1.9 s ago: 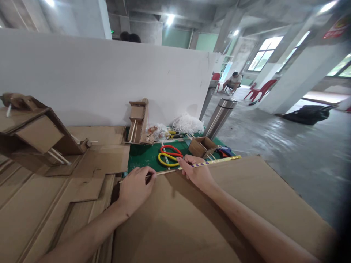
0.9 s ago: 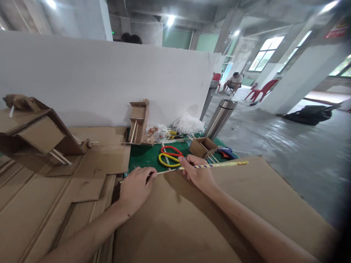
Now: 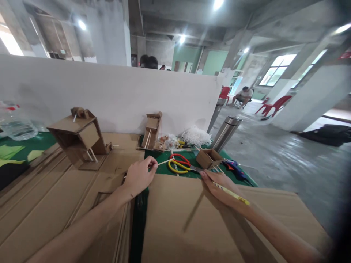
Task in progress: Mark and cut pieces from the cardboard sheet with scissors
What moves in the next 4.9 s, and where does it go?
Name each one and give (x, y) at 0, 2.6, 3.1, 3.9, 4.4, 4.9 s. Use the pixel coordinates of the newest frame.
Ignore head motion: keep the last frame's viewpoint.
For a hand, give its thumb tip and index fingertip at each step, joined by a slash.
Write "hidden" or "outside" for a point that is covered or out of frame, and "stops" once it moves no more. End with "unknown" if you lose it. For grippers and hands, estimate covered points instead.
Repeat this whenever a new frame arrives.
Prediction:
yellow patterned pencil: (228, 191) (263, 216) (245, 206) (222, 194) (216, 198) (212, 199)
thin wooden stick: (149, 167) (164, 201) (164, 201) hidden hidden hidden
large cardboard sheet: (225, 226) (248, 242) (245, 238) (239, 233) (231, 228) (229, 226)
right hand: (201, 173)/(204, 183) (229, 186)/(232, 194) unknown

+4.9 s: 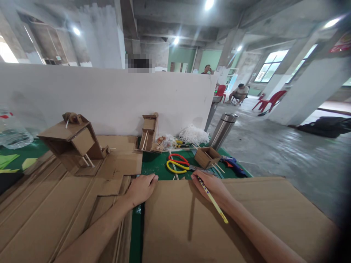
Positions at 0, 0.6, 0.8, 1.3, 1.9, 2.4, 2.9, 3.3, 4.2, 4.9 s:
yellow patterned pencil: (212, 199) (213, 197) (212, 196) (215, 192) (222, 172) (244, 180) (231, 216) (231, 213) (231, 207) (232, 212)
small open cardboard box with two skewers: (207, 158) (207, 158) (207, 158) (207, 158) (205, 157) (202, 156) (190, 179) (191, 181) (193, 184) (193, 186)
left hand: (157, 177)/(156, 184) (157, 177)/(155, 185) (157, 177)/(155, 185) (157, 177)/(156, 185) (157, 178)/(155, 185) (157, 177)/(156, 185) (157, 178)/(156, 183) (157, 178)/(156, 184) (168, 185)/(179, 177) (178, 184)/(183, 184)
right hand: (194, 177)/(193, 181) (193, 177)/(194, 183) (193, 177)/(194, 182) (200, 168)/(199, 168) (211, 158)/(211, 157) (215, 157)/(213, 156) (205, 186)/(199, 184) (204, 197)/(203, 173) (205, 197)/(203, 174) (205, 199)/(204, 176)

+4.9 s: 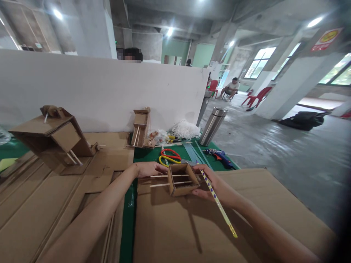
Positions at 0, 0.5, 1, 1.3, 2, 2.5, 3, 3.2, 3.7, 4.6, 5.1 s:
yellow patterned pencil: (218, 203) (239, 215) (269, 217) (243, 215) (258, 208) (261, 225) (231, 224) (229, 227) (229, 231) (228, 234) (222, 230)
right hand: (194, 192)/(193, 171) (214, 190)/(209, 182) (235, 181)/(224, 180) (220, 180)/(216, 172) (218, 172)/(212, 178) (227, 193)/(223, 201) (192, 198)/(197, 213) (190, 200)/(196, 215) (198, 209)/(181, 207) (195, 211)/(180, 208) (187, 201)/(193, 211)

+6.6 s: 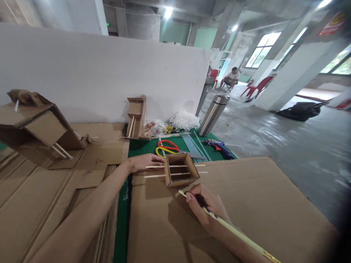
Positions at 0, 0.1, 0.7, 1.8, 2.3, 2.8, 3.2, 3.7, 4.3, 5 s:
yellow patterned pencil: (226, 225) (226, 227) (225, 190) (202, 181) (228, 190) (253, 200) (252, 197) (191, 167) (195, 176) (204, 155)
thin wooden stick: hidden hidden hidden hidden hidden (137, 200) (134, 163) (150, 166) (148, 172) (148, 172)
large cardboard sheet: (218, 213) (218, 213) (218, 213) (218, 213) (225, 225) (245, 235) (248, 235) (208, 214) (196, 193) (196, 193)
small open cardboard box with two skewers: (181, 169) (181, 169) (192, 166) (201, 141) stops
left hand: (166, 166)/(170, 168) (166, 166)/(170, 167) (165, 168)/(169, 167) (164, 162)/(160, 163) unknown
right hand: (186, 196)/(191, 205) (195, 200)/(193, 209) (201, 164)/(196, 165) (191, 166)/(189, 165) (208, 168)/(207, 170) (224, 176)/(223, 180) (222, 176)/(224, 181) (176, 160)/(176, 161) (177, 157)/(176, 163) (173, 150)/(175, 162)

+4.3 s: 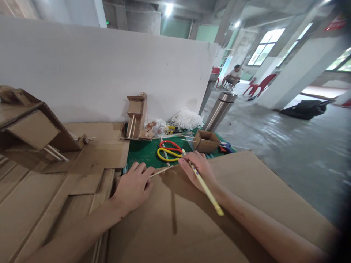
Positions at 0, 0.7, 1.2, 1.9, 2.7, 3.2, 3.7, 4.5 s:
yellow patterned pencil: (202, 183) (213, 159) (214, 163) (209, 162) (211, 162) (208, 159) (207, 160) (212, 159)
right hand: (181, 160)/(180, 167) (177, 153)/(180, 166) (177, 154)/(181, 166) (176, 158)/(185, 170) (177, 157)/(183, 167) (177, 155)/(182, 169) (176, 158)/(183, 171) (179, 152)/(185, 166)

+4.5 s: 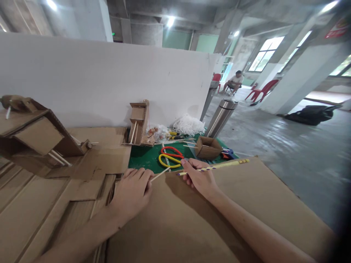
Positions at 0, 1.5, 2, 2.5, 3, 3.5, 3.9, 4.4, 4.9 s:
thin wooden stick: (149, 182) (180, 199) (180, 203) (182, 208) (185, 214) stops
left hand: (147, 181)/(151, 182) (173, 188)/(178, 188) (173, 194)/(176, 193) (176, 195)/(179, 196) (177, 200)/(180, 191) stops

